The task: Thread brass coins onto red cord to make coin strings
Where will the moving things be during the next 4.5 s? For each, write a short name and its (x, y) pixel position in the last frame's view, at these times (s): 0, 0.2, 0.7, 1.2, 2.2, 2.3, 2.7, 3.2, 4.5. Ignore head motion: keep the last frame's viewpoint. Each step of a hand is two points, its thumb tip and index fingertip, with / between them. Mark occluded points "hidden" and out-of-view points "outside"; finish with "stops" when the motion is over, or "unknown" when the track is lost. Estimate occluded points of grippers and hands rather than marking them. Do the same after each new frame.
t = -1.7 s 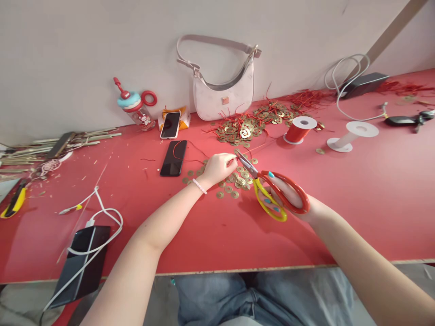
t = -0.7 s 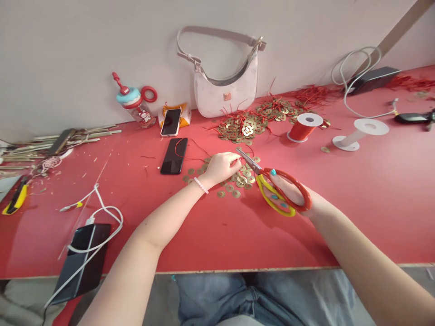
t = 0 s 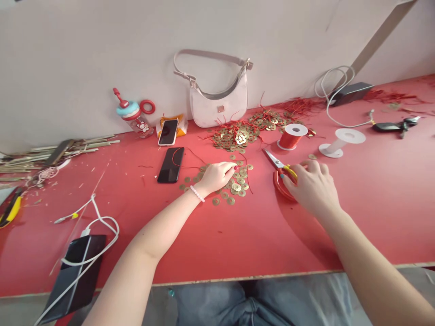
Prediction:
red and yellow scissors: (283, 168) (293, 175) stops
length of red cord: (202, 161) (205, 162) (208, 162) (211, 162) stops
right hand: (285, 175)/(289, 173) (264, 175)/(258, 173) (249, 170)/(245, 170) (249, 173)/(247, 172) (244, 182)/(240, 184) (245, 180)/(241, 181) (250, 171)/(249, 172) stops

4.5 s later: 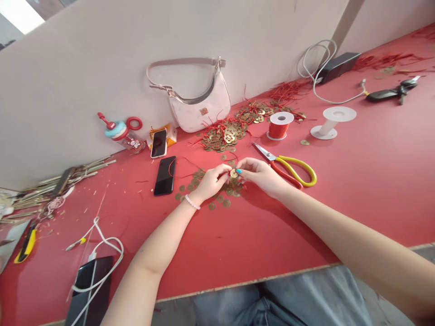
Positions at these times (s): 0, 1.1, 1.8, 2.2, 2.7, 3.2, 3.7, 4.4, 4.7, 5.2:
length of red cord: (200, 168) (201, 170) (202, 170) (202, 170) (199, 166) (232, 95) (255, 152) (237, 196) (240, 222) (235, 210)
brass coin: (233, 173) (234, 173) (233, 172) (233, 173) (233, 167) (242, 189) (276, 268) (251, 222) (250, 210) (250, 210)
brass coin: hidden hidden hidden hidden hidden hidden hidden (177, 276) (179, 265) (183, 248)
left hand: (230, 174)/(232, 173) (231, 175)/(234, 178) (231, 176)/(231, 181) (232, 177)/(231, 181) (227, 174)/(233, 167) (219, 179)/(225, 173) (225, 195)/(236, 185) (209, 169)/(212, 171) (214, 225)/(211, 232) outside
right hand: (237, 171)/(238, 170) (236, 170)/(237, 171) (236, 171)/(234, 171) (238, 172)/(235, 172) (241, 163)/(238, 163) unknown

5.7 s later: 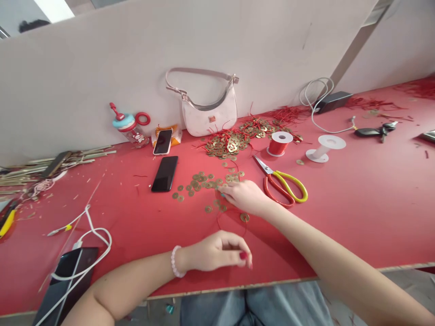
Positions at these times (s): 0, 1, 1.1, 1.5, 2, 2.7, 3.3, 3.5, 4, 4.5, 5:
length of red cord: (220, 224) (232, 238) stops
brass coin: hidden hidden (222, 193) (221, 190) (221, 189) (219, 190) (220, 192) (219, 193) (218, 197) (215, 194) (213, 191)
left hand: (250, 257)/(247, 266) (214, 194)/(213, 196) (211, 193)/(212, 193) (211, 193)/(212, 194) (212, 194)/(213, 195) (214, 196)/(216, 197) (214, 195)/(215, 197) (214, 195)/(216, 198) (215, 197)/(218, 197) (213, 196)/(214, 193) (210, 193)/(210, 189)

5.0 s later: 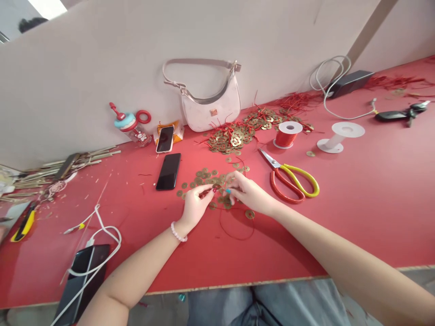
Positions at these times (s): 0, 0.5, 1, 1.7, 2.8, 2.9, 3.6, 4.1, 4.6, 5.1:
brass coin: (217, 187) (218, 187) (219, 188) (221, 188) (221, 189) (221, 189) (221, 189) (221, 190) (227, 199) (231, 201)
left hand: (214, 190)/(214, 186) (215, 190)/(215, 186) (217, 192)/(218, 186) (217, 192)/(220, 187) (217, 193)/(220, 187) (218, 193)/(220, 187) (217, 193)/(219, 188) (217, 193)/(220, 189) (212, 198)/(216, 189) (199, 192)/(198, 182)
right hand: (234, 193)/(227, 184) (231, 194)/(229, 191) (232, 195)/(230, 194) (231, 197)/(230, 194) (232, 195)/(229, 195) (232, 195)/(228, 195) (228, 193)/(225, 190) (229, 191)/(224, 190) (233, 188)/(230, 189) (241, 174)/(241, 175)

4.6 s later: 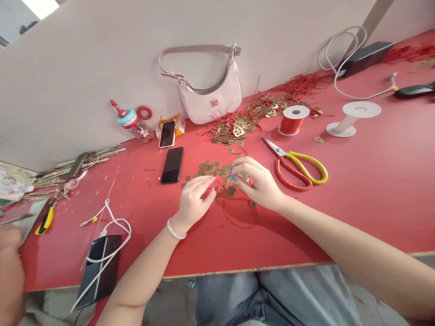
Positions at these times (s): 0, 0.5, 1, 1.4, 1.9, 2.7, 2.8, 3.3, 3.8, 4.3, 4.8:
left hand: (214, 189)/(219, 179) (201, 181)/(199, 172) (219, 186)/(219, 186) (215, 186)/(217, 184) (211, 184)/(214, 183) (208, 185)/(212, 182) (207, 184)/(212, 183) (206, 182)/(210, 182) (206, 183)/(210, 182) (207, 183)/(210, 182) (210, 184)/(213, 186)
right hand: (235, 177)/(232, 179) (243, 164)/(243, 164) (232, 187)/(226, 188) (233, 190)/(225, 187) (232, 187)/(228, 186) (239, 175)/(240, 163) (239, 176)/(238, 165) (235, 180)/(234, 170) (237, 178)/(235, 175) (235, 181)/(233, 178) (235, 178)/(231, 182)

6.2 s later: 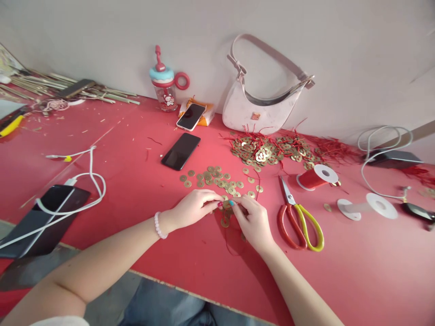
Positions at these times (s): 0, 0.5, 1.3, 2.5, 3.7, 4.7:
left hand: (220, 203)/(224, 204) (218, 200)/(221, 200) (217, 200)/(221, 198) (220, 204)/(225, 204) (222, 204)/(226, 204) (212, 182)/(207, 191)
right hand: (233, 202)/(228, 205) (241, 205)/(238, 197) (229, 211)/(233, 211) (229, 206)/(229, 207) (231, 209)/(227, 211) (274, 189)/(273, 195)

